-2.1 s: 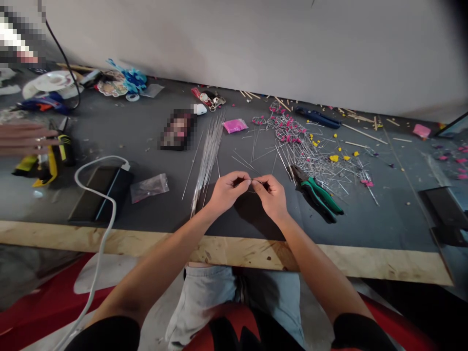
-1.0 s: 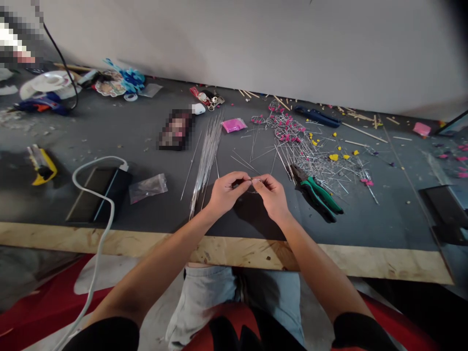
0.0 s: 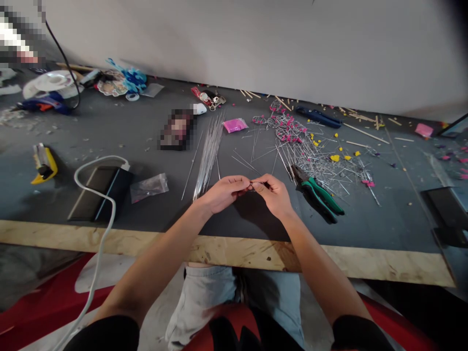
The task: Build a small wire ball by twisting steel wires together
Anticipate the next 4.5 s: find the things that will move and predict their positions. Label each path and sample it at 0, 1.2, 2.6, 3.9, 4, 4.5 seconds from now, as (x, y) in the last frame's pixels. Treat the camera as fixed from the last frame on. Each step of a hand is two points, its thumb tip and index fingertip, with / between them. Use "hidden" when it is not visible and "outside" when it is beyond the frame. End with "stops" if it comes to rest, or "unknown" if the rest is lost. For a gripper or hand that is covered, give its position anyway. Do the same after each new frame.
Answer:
small steel wire ball frame: (251, 186) (248, 191) (248, 174) (252, 181) (252, 181) (250, 176)
left hand: (250, 183)/(250, 187) (251, 190)/(241, 194) (244, 172)/(246, 170) (247, 175)/(250, 174) (247, 175)/(251, 175) (244, 171)/(247, 170)
right hand: (253, 184)/(251, 184) (250, 189)/(249, 191) (292, 166)/(276, 166) (263, 176)/(271, 182) (262, 178)/(270, 184) (264, 174)/(267, 178)

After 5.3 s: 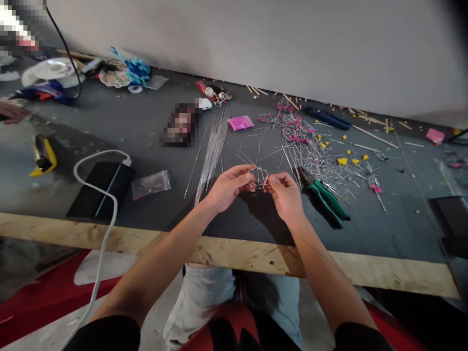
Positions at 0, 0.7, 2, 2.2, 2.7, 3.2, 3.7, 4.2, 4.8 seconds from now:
right hand: (271, 178)/(273, 180) (273, 178)/(277, 179) (273, 179)/(276, 180) (273, 178)/(275, 179) (274, 174)/(271, 175) (271, 176)/(268, 175) (269, 178)/(268, 178) (267, 178)/(266, 177) (266, 179)/(262, 179)

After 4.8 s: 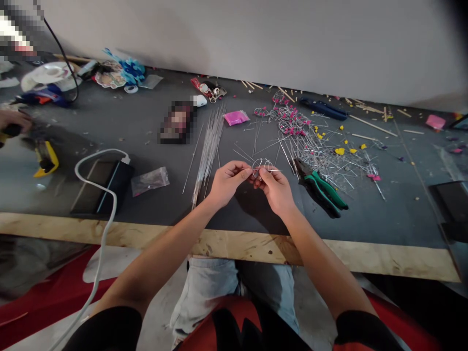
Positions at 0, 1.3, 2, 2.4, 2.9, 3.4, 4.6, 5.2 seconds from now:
right hand: (261, 169)/(258, 171) (258, 175)/(260, 164) (265, 168)/(269, 167) (263, 171)/(266, 165) (267, 168)/(267, 167) (266, 168)/(266, 170) (267, 168)/(263, 169) (266, 168)/(262, 170)

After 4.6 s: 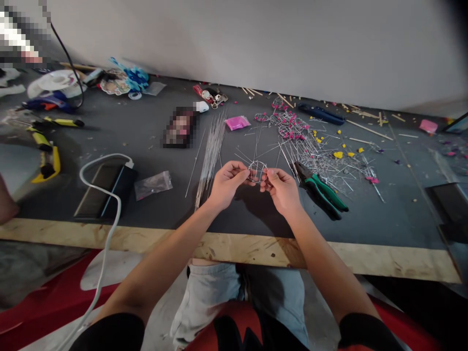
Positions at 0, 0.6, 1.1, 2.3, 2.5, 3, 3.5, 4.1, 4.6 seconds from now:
small steel wire ball frame: (257, 173) (257, 174) (256, 175) (253, 172) (253, 171) (256, 173) (258, 177) (257, 177) (255, 186)
left hand: (248, 171)/(245, 170) (249, 172)/(250, 169) (250, 173)/(249, 172) (247, 171)/(245, 169) (246, 171)/(245, 169) (247, 171)/(247, 169) (252, 174)/(252, 173) (254, 176)/(254, 173) (257, 187)/(257, 185)

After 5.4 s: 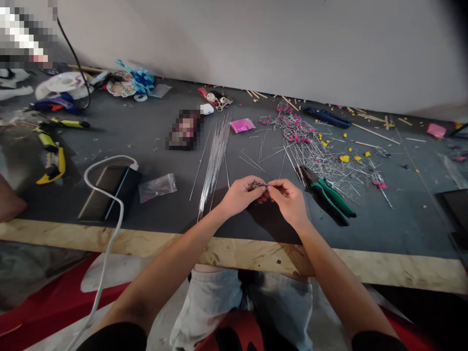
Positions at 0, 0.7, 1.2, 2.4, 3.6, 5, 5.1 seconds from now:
small steel wire ball frame: (261, 188) (262, 198) (261, 204) (258, 200) (265, 183) stops
left hand: (266, 188)/(266, 187) (266, 192)/(266, 197) (267, 199)/(265, 201) (265, 197)/(263, 193) (258, 178)/(259, 173) stops
right hand: (269, 188)/(268, 186) (271, 192)/(270, 196) (272, 199)/(270, 203) (264, 200)/(264, 204) (275, 187)/(273, 185) (269, 192)/(268, 191) (269, 191)/(268, 191)

